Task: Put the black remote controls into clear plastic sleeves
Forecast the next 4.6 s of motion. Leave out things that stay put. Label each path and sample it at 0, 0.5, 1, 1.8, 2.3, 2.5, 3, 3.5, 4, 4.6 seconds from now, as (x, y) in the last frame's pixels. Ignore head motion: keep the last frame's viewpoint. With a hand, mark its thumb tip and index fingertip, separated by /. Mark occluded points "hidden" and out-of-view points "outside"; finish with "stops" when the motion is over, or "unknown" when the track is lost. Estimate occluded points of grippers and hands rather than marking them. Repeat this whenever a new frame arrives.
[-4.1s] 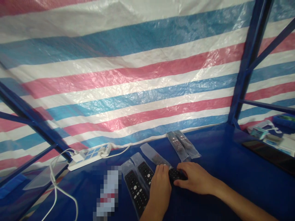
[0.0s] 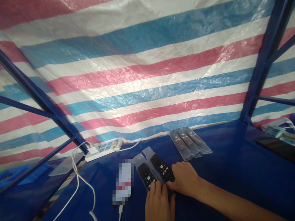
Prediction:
black remote control: (164, 170) (169, 166) (175, 166) (167, 164) (168, 166) (169, 166) (190, 167) (191, 169) (179, 170) (175, 169)
clear plastic sleeve: (157, 166) (157, 166) (158, 164) (159, 165) (162, 168) (163, 168) (154, 155) (157, 155) (155, 154) (160, 155)
left hand: (166, 192)/(168, 188) (166, 189)/(169, 189) (170, 182)/(170, 184) (170, 183)/(175, 182) (172, 191)/(175, 192) (167, 190)/(172, 191) (163, 165)/(165, 169) (166, 165)/(170, 170) (166, 167)/(171, 169) (170, 167)/(174, 171)
right hand: (168, 181)/(174, 176) (177, 176)/(182, 174) (183, 177)/(188, 177) (173, 175)/(180, 180) (174, 177)/(181, 181) (175, 176)/(182, 180) (205, 176)/(211, 175) (207, 179)/(211, 177) (190, 181)/(193, 178) (187, 184)/(191, 180)

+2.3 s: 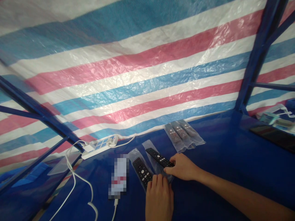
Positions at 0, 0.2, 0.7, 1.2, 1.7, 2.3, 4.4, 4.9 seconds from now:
black remote control: (161, 159) (161, 159) (181, 159) (182, 162) (172, 163) (168, 162) (165, 137) (168, 140)
clear plastic sleeve: (155, 161) (156, 161) (147, 149) (150, 149) (148, 149) (153, 149) (165, 137) (168, 140)
black remote control: (144, 174) (144, 174) (144, 174) (144, 174) (144, 174) (144, 174) (144, 174) (140, 180)
left hand: (165, 182)/(168, 182) (160, 182)/(165, 182) (156, 158)/(159, 162) (159, 158)/(163, 162) (160, 160)/(165, 161) (163, 160)/(168, 163) unknown
right hand: (166, 169)/(174, 172) (168, 168)/(174, 171) (195, 167)/(201, 166) (198, 170)/(201, 167) (182, 172)/(185, 169) (178, 175)/(183, 171) (163, 142)/(169, 141) (144, 179)/(154, 174)

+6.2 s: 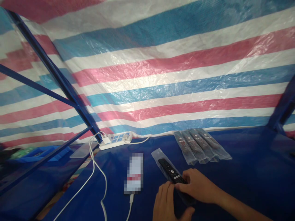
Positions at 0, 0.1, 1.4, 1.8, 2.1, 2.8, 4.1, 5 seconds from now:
black remote control: (174, 174) (174, 174) (181, 170) (180, 170) (184, 168) (200, 187) (182, 183) (177, 177)
clear plastic sleeve: (169, 174) (169, 174) (172, 172) (169, 170) (164, 169) (160, 162) (164, 161) (175, 174)
left hand: (187, 206)/(174, 184) (187, 205)/(175, 186) (169, 200)/(178, 195) (168, 192)/(174, 195) (167, 187)/(174, 185) (166, 172)/(171, 174) (173, 178)/(179, 183) (187, 201)/(190, 204)
right hand: (176, 182)/(186, 189) (177, 181)/(185, 188) (184, 179)/(192, 185) (185, 180)/(192, 185) (188, 178)/(195, 182) (218, 200)/(222, 198) (189, 200)/(192, 191) (194, 197)/(192, 190)

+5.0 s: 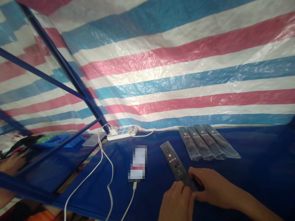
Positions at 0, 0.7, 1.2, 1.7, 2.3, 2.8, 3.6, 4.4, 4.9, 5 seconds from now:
black remote control: (179, 170) (175, 158) (178, 143) (179, 144) (179, 144) (179, 144) (186, 163) (181, 160) (191, 162) (191, 161)
clear plastic sleeve: (177, 168) (175, 158) (178, 144) (179, 144) (179, 144) (179, 144) (187, 165) (181, 160) (186, 154) (182, 149)
left hand: (188, 194)/(191, 197) (175, 165)/(176, 158) (177, 149)/(180, 146) (173, 157)/(175, 159) (173, 158)/(175, 159) (176, 159)/(179, 159) (169, 142)/(167, 139) (162, 141)/(163, 143) (169, 126)/(170, 129) (168, 121)/(169, 124)
right hand: (195, 191)/(194, 184) (195, 171)/(199, 173) (196, 171)/(198, 173) (193, 172)/(196, 174) (191, 172)/(195, 175) (190, 172)/(194, 177) (193, 161)/(200, 170) (197, 158)/(202, 168) (198, 158)/(205, 167) (196, 164)/(204, 168)

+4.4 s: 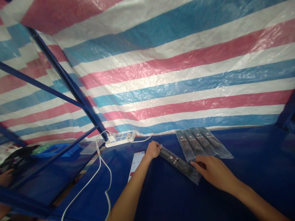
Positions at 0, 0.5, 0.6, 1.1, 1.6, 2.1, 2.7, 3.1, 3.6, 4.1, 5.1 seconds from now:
black remote control: (179, 164) (188, 165) (188, 164) (185, 165) (190, 169) (186, 166) (186, 167) (197, 174) (195, 175) (182, 175) (177, 169)
clear plastic sleeve: (179, 164) (182, 157) (178, 152) (166, 142) (164, 147) (177, 187) (168, 173) (156, 154) (159, 153) (166, 157) (171, 162)
left hand: (159, 145)/(161, 147) (165, 131)/(166, 134) (163, 126)/(164, 129) (154, 117)/(155, 121) (146, 116)/(146, 121) (159, 166)/(157, 155) (175, 194)/(180, 197) (165, 166)/(168, 170) (167, 168)/(172, 170) (177, 176)/(184, 177) (181, 181)/(187, 188)
right hand: (192, 160)/(198, 170) (193, 160)/(200, 169) (192, 167)/(199, 170) (193, 178)/(193, 173) (197, 178)/(199, 176) (197, 177)/(199, 177) (196, 177)/(199, 176) (214, 186)/(220, 187) (214, 188)/(217, 187) (192, 183)/(196, 186) (189, 184)/(198, 186)

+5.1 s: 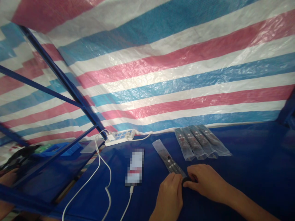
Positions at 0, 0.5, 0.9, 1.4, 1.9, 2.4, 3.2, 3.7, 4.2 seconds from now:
black remote control: (174, 167) (171, 167) (171, 168) (167, 163) (169, 165) (173, 169) (180, 171) (183, 166) (170, 163)
clear plastic sleeve: (169, 160) (171, 166) (172, 170) (169, 166) (171, 170) (173, 169) (168, 149) (155, 133) (160, 165)
left hand: (178, 179)/(185, 185) (182, 193)/(190, 193) (182, 187)/(186, 187) (170, 175)/(175, 171) (157, 144)/(157, 143) (157, 144)/(159, 145) (156, 121)/(156, 123) (141, 111)/(142, 115) (150, 141)/(149, 145)
right hand: (186, 182)/(195, 184) (181, 177)/(187, 182) (191, 167)/(189, 165) (190, 159)/(190, 160) (183, 165)/(189, 174) (185, 164)/(191, 173) (182, 185)/(190, 177) (192, 180)/(195, 179) (177, 174)/(182, 176)

